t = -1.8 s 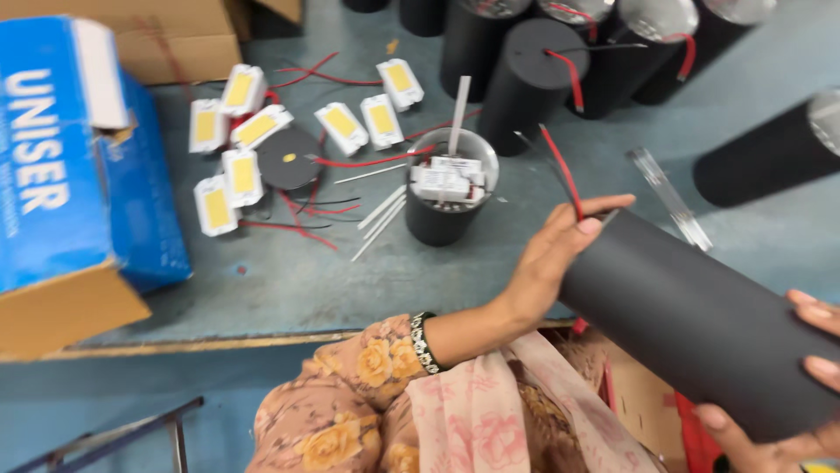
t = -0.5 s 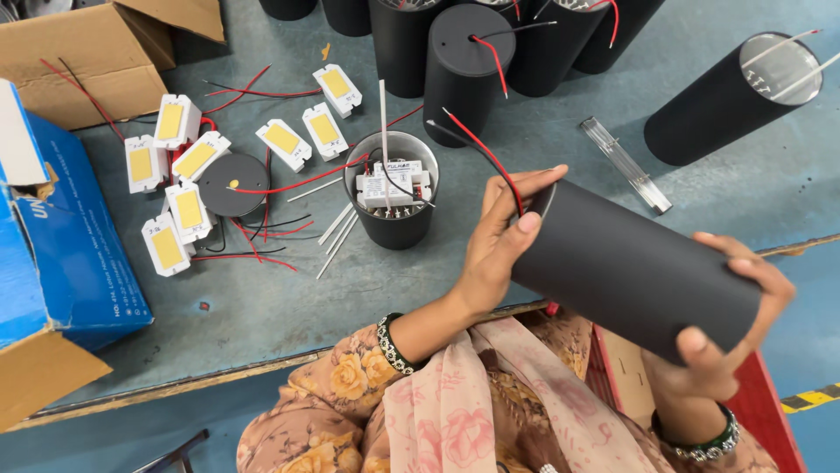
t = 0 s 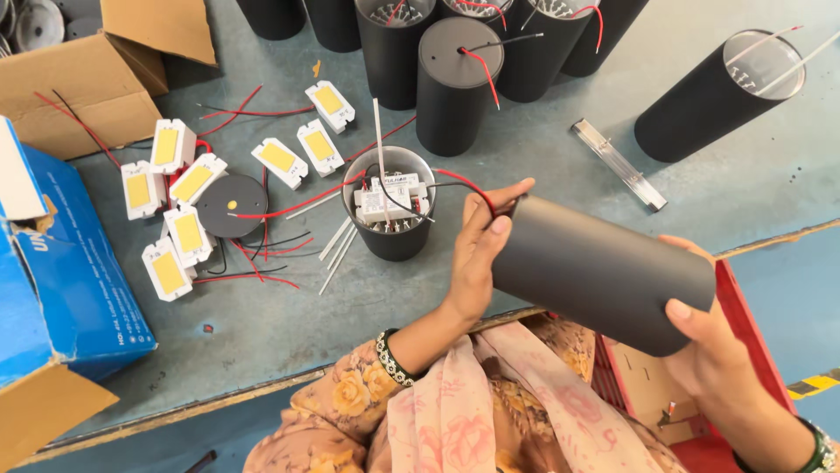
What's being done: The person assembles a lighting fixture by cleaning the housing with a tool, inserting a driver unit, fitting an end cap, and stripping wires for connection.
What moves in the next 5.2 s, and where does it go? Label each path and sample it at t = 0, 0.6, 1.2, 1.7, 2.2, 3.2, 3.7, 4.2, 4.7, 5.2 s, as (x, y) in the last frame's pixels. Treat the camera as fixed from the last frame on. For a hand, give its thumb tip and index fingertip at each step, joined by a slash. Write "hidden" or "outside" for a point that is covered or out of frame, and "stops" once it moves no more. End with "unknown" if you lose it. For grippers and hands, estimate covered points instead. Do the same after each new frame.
black cylindrical lamp housing: (604, 276) (618, 268) (624, 277) (579, 243) (553, 224) (542, 215) (551, 260) (598, 270) (594, 288) (586, 290)
left hand: (501, 224)/(524, 188) (493, 211)/(521, 182) (504, 229)/(531, 187) (515, 221)/(517, 186) (538, 250)/(532, 213) (513, 236)/(520, 196) (516, 272)/(509, 199) (490, 241)/(502, 186) (473, 253)/(495, 206) (494, 287)/(490, 222)
right hand: (677, 300)/(660, 246) (662, 324)/(714, 239) (653, 343)/(727, 250) (587, 206)/(563, 158) (550, 161)/(549, 137) (553, 178)/(536, 144) (629, 253)/(541, 245) (688, 341)/(672, 245) (677, 361)/(665, 248) (692, 326)/(655, 241)

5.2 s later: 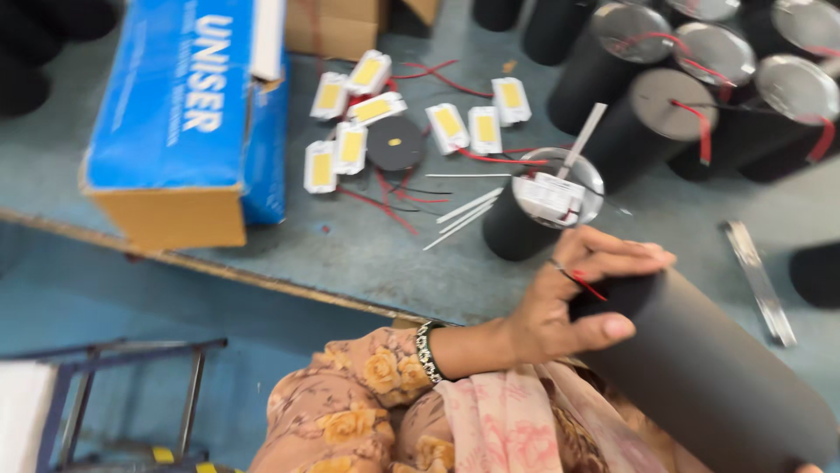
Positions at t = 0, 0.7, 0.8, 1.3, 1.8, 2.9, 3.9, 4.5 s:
black cylindrical lamp housing: (702, 384) (681, 357) (661, 377) (611, 383) (620, 380) (617, 384) (590, 304) (249, 198)
left hand: (628, 329)/(649, 270) (575, 275)/(603, 248) (557, 299)/(584, 272) (539, 307)/(554, 303) (558, 300)/(581, 280) (567, 340)/(593, 297) (452, 304)/(478, 229) (267, 256)/(197, 164)
right hand: outside/(781, 379) outside/(771, 370) outside/(741, 383) (660, 470)/(685, 386) (673, 470)/(681, 383) (709, 430)/(635, 392) (726, 331)/(684, 259) (415, 244)/(370, 224)

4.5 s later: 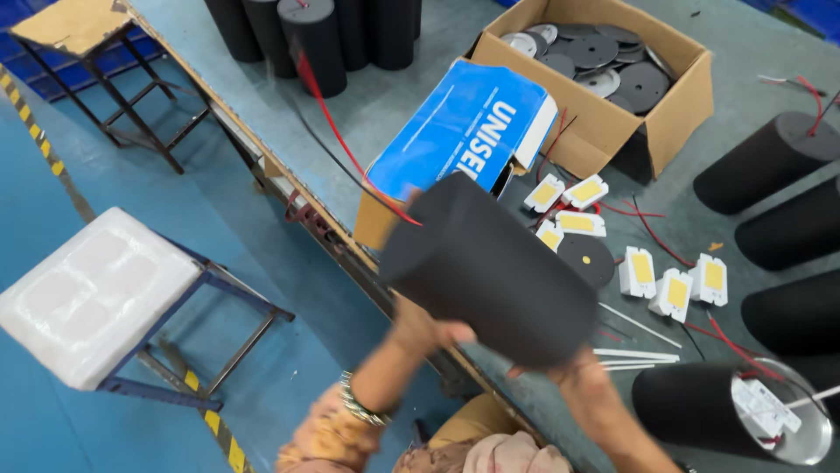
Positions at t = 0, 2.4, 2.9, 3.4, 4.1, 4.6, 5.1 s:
black cylindrical lamp housing: (490, 272) (444, 24) (444, 24) (444, 24) (444, 24) hidden hidden
black cylindrical lamp housing: hidden (394, 41) (403, 62) outside (663, 262) outside outside
round black end cap: hidden (393, 26) (415, 86) (396, 30) (632, 250) outside outside
left hand: (488, 330)/(459, 221) (400, 56)/(395, 39) (418, 107)/(415, 40) (429, 79)/outside (604, 335)/(644, 171) outside outside

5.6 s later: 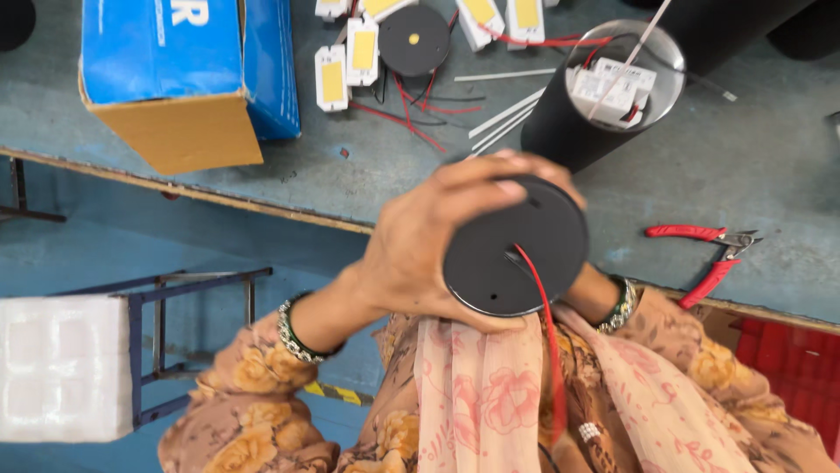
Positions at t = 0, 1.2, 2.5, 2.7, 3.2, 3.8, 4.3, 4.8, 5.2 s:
black cylindrical lamp housing: (517, 236) (536, 223) (564, 219) (564, 218) (570, 215) (596, 260) (624, 239) (623, 231) (628, 229)
round black end cap: (516, 246) (545, 244) (603, 259) (605, 259) (603, 249) (608, 272) (621, 247) (626, 248) (632, 244)
metal bar tool with two pins: hidden (823, 202) (661, 240) (656, 241) (647, 202) (662, 301) (727, 256) (703, 221) (705, 210)
left hand: (519, 309)/(508, 191) (516, 249)/(492, 193) (546, 250)/(545, 207) (546, 249)/(548, 206) (551, 250)/(551, 200) (526, 316)/(584, 205) (559, 296)/(591, 181) (560, 276)/(589, 185) (563, 276)/(588, 180)
right hand: (501, 212)/(522, 165) outside/(806, 186) (647, 244)/(646, 221) (642, 245)/(641, 222) (628, 234)/(646, 205) (676, 294)/(649, 272) (707, 264)/(740, 234) (703, 256)/(735, 202) (706, 253)/(710, 210)

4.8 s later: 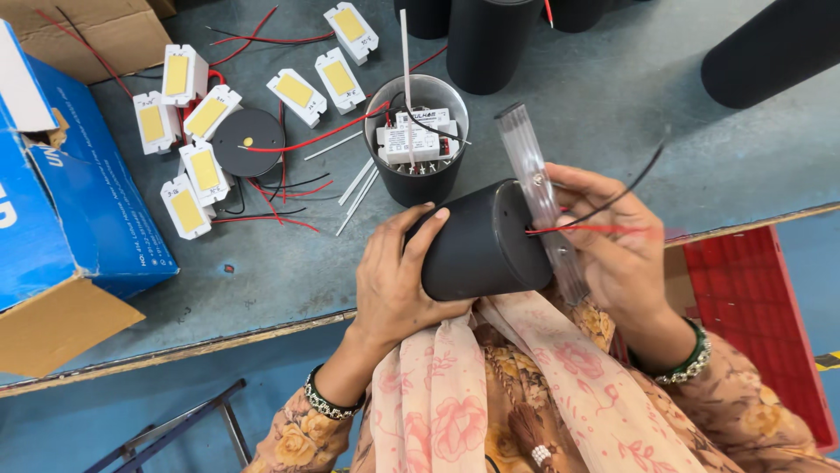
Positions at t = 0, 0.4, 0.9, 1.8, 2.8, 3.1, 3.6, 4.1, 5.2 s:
black cylindrical lamp housing: (480, 243) (483, 240) (474, 238) (474, 229) (463, 240) (447, 245) (433, 244) (433, 244) (426, 248)
round black end cap: (524, 234) (527, 228) (521, 223) (506, 208) (549, 180) (549, 180) (557, 172) (544, 127) (427, 237)
metal bar tool with two pins: (542, 205) (534, 197) (513, 238) (556, 188) (666, 93) (598, 126) (602, 131) stops
left hand: (469, 291)/(442, 211) (471, 290)/(439, 206) (473, 291)/(438, 202) (461, 291)/(430, 189) (456, 306)/(402, 216) (445, 310)/(384, 229) (401, 285)/(365, 209) (490, 227)/(501, 190) (412, 275)/(412, 225)
right hand: (564, 228)/(568, 173) (565, 225)/(548, 189) (549, 236)/(525, 215) (541, 211)/(540, 211) (623, 137)/(639, 111) (583, 169)/(611, 117) (560, 155)/(574, 134) (621, 109)/(607, 91) (462, 283)/(461, 277)

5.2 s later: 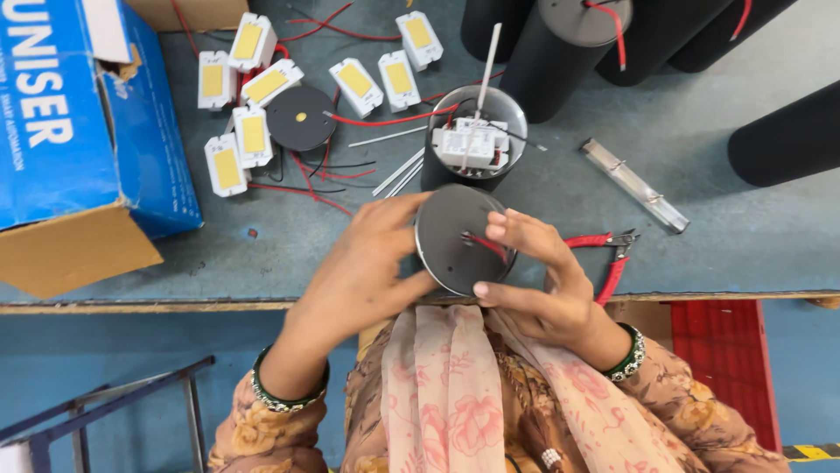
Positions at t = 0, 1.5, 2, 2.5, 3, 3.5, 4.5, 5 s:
black cylindrical lamp housing: (459, 250) (493, 227) (465, 235) (465, 249) (461, 239) (448, 252) (450, 264) (459, 263)
round black end cap: (465, 239) (486, 225) (430, 219) (366, 240) (360, 229) (352, 231) (363, 244) (372, 243)
left hand: (436, 274)/(448, 227) (501, 269)/(502, 185) (480, 243)/(461, 166) (360, 207)/(389, 179) (356, 203)/(384, 168) (344, 217)/(374, 179) (360, 217)/(396, 193) (371, 205)/(414, 191)
right hand: (482, 291)/(484, 285) (474, 274)/(494, 207) (490, 284)/(518, 189) (499, 294)/(536, 215) (500, 283)/(543, 201) (499, 300)/(530, 207) (477, 320)/(487, 248) (493, 313)/(496, 259)

